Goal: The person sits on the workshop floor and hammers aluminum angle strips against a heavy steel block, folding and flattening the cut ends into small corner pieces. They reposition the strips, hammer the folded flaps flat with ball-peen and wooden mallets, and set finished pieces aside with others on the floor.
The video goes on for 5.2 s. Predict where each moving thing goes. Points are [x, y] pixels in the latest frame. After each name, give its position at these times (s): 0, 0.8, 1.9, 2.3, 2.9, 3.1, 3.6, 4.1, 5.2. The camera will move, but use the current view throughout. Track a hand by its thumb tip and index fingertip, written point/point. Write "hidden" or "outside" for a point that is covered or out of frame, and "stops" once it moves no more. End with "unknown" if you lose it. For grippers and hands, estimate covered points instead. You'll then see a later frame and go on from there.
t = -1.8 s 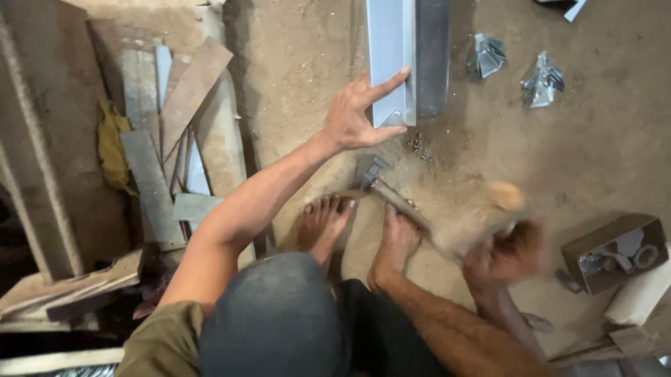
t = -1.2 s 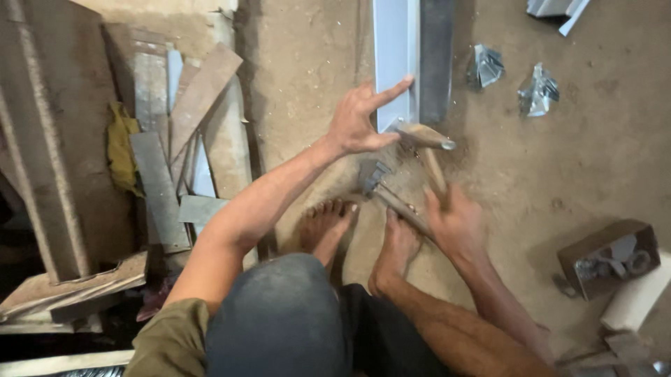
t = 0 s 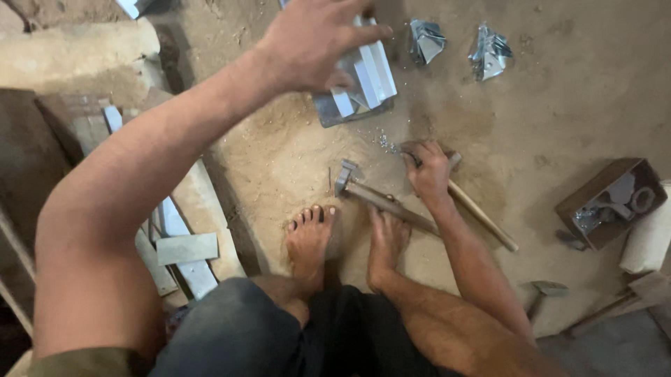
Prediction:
long aluminum channel strip: [362, 65] outside outside outside [326, 18] [362, 22] [386, 30] [380, 30] [327, 67]
hammer with light wooden handle: [474, 207] [474, 207] [474, 207] [474, 207] [474, 207] [474, 207] [474, 207] [474, 207] [414, 185]
hammer with dark handle and steel head: [384, 203] [384, 203] [384, 203] [384, 203] [384, 203] [357, 193] [445, 164] [417, 144] [347, 209]
left hand: [349, 88]/[384, 34] [319, 66]/[346, 18] [366, 81]/[367, 38] [333, 130]/[359, 57] [356, 121]/[368, 62] [372, 111]/[393, 42] [394, 93]/[403, 16] [390, 83]/[401, 9] [342, 125]/[353, 78]
right hand: [405, 157]/[405, 148] [367, 104]/[365, 94] [347, 92]/[351, 86] [348, 98]/[344, 93] [367, 123]/[377, 104] [355, 192]/[363, 179] [430, 176]/[407, 170] [413, 152]/[392, 159] [409, 215]/[423, 199]

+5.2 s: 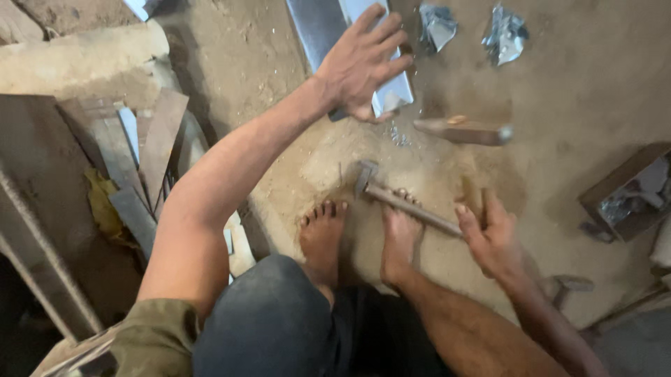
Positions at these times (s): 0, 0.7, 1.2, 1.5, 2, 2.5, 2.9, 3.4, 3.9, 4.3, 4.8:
long aluminum channel strip: [373, 47] [366, 34] [371, 27] [369, 30] [366, 21] [364, 8] outside outside outside outside outside
hammer with light wooden handle: [472, 178] [445, 155] [445, 160] [467, 183] [437, 138] [430, 153] [551, 181] stops
hammer with dark handle and steel head: [407, 207] [407, 207] [407, 207] [407, 207] [407, 207] [407, 207] [407, 207] [423, 184] [445, 115] [430, 135] [428, 137]
left hand: [389, 113]/[403, 59] [383, 114]/[390, 62] [380, 117]/[393, 61] [383, 116]/[391, 66] [379, 116]/[394, 60] [373, 118]/[394, 62] [373, 77]/[409, 52] [371, 17]/outside outside/[368, 4] outside outside
right hand: [466, 211]/[480, 194] [445, 183]/[455, 186] [447, 177]/[455, 167] [456, 206]/[469, 200] [444, 167]/[453, 171] [436, 177]/[447, 175] [411, 190]/[419, 175] [404, 180]/[413, 165] [426, 120]/[450, 74] [437, 105]/[427, 109] [448, 93]/[442, 91]

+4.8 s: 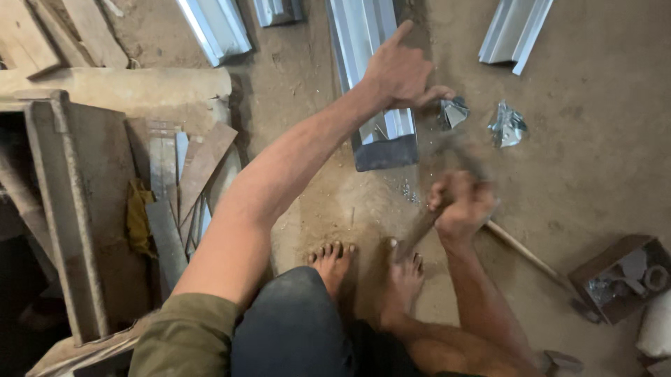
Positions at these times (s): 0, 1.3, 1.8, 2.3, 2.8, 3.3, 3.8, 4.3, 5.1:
long aluminum channel strip: [369, 58] [377, 29] outside [381, 38] [390, 70] [389, 82] [380, 87] [372, 85] [367, 88]
hammer with dark handle and steel head: [438, 204] [424, 255] stops
small folded metal corner piece: hidden [560, 179] [568, 215] [528, 205] [433, 200] [434, 205] [439, 206] [428, 202] [424, 192]
left hand: [454, 94]/[408, 86] [466, 63]/[439, 48] outside outside [389, 168]/[433, 140] [393, 182]/[428, 145] [401, 183]/[415, 151] [401, 187]/[417, 154] [380, 182]/[411, 144]
right hand: [456, 171]/[451, 169] [571, 176]/[587, 169] [544, 215]/[571, 198] [524, 215]/[532, 191] [421, 198]/[445, 172] [415, 200]/[445, 172] [420, 205]/[438, 182] [412, 201]/[438, 169] [419, 200]/[431, 171]

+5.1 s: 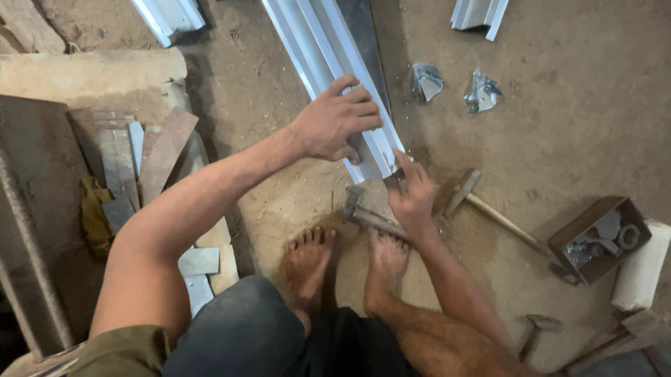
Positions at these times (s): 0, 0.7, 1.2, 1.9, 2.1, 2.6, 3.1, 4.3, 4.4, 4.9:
long aluminum channel strip: [330, 75] [328, 75] [330, 80] [334, 79] [330, 79] [326, 79] [332, 86] [356, 106] [363, 113] [374, 136]
hammer with dark handle and steel head: [384, 225] [384, 225] [384, 225] [384, 225] [384, 225] [384, 225] [384, 225] [431, 192] [425, 203] [420, 169]
left hand: [350, 164]/[375, 126] [362, 166]/[375, 126] [362, 177]/[379, 123] [365, 140]/[369, 130] [364, 143]/[373, 130] [389, 187]/[378, 128] [377, 169]/[367, 123] [356, 155]/[360, 111] [356, 151]/[361, 111] [358, 162]/[368, 128]
right hand: [389, 179]/[397, 151] [378, 175]/[393, 145] [387, 179]/[404, 151] [381, 174]/[394, 151] [380, 170]/[392, 147] [379, 171]/[390, 144] [377, 197]/[392, 174] [429, 203]/[430, 188] [412, 206]/[424, 186] [409, 194]/[422, 182]

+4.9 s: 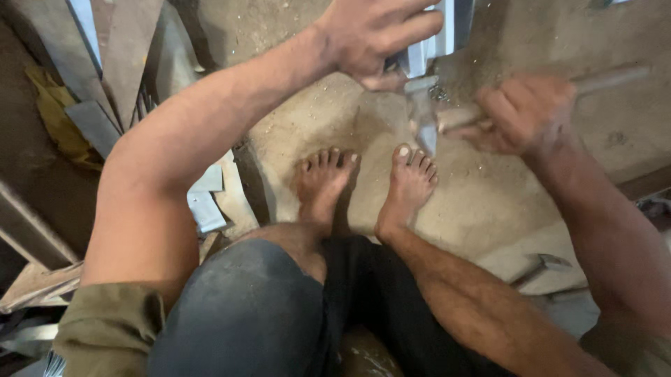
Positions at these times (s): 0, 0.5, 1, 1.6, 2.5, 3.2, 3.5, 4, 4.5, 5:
long aluminum channel strip: [430, 40] [407, 41] [385, 42] [382, 35] [379, 35] [359, 35] [379, 22] [375, 9] [379, 7] [376, 2]
hammer with light wooden handle: [562, 171] [562, 171] [562, 171] [562, 171] [562, 171] [544, 159] [531, 172] [449, 120] [489, 202] [451, 109]
hammer with dark handle and steel head: [488, 110] [482, 102] [424, 161] [419, 169] stops
small folded metal corner piece: hidden hidden hidden [391, 89] [385, 79] [368, 80] [389, 71] stops
right hand: [457, 133]/[480, 117] [445, 125]/[481, 102] [420, 159]/[434, 139] [390, 82]/[388, 75] [443, 106]/[448, 103] [518, 145]/[556, 131] [519, 186]/[544, 177] [455, 161]/[472, 156] stops

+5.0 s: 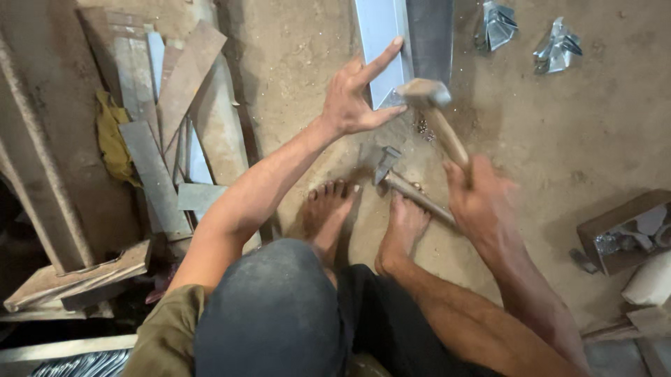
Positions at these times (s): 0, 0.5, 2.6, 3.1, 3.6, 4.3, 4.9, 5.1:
long aluminum channel strip: [384, 50] [390, 51] [443, 24] [463, 54] outside outside outside outside
hammer with light wooden handle: [443, 132] [463, 167] hidden hidden [498, 198] [476, 191] [491, 186] [488, 170]
right hand: [453, 176]/[466, 176] [450, 178]/[469, 173] [430, 60]/[468, 18] [452, 70]/[451, 60] [424, 83]/[421, 78] [469, 208]/[490, 201] [474, 217]/[478, 219] [477, 210]/[469, 218]

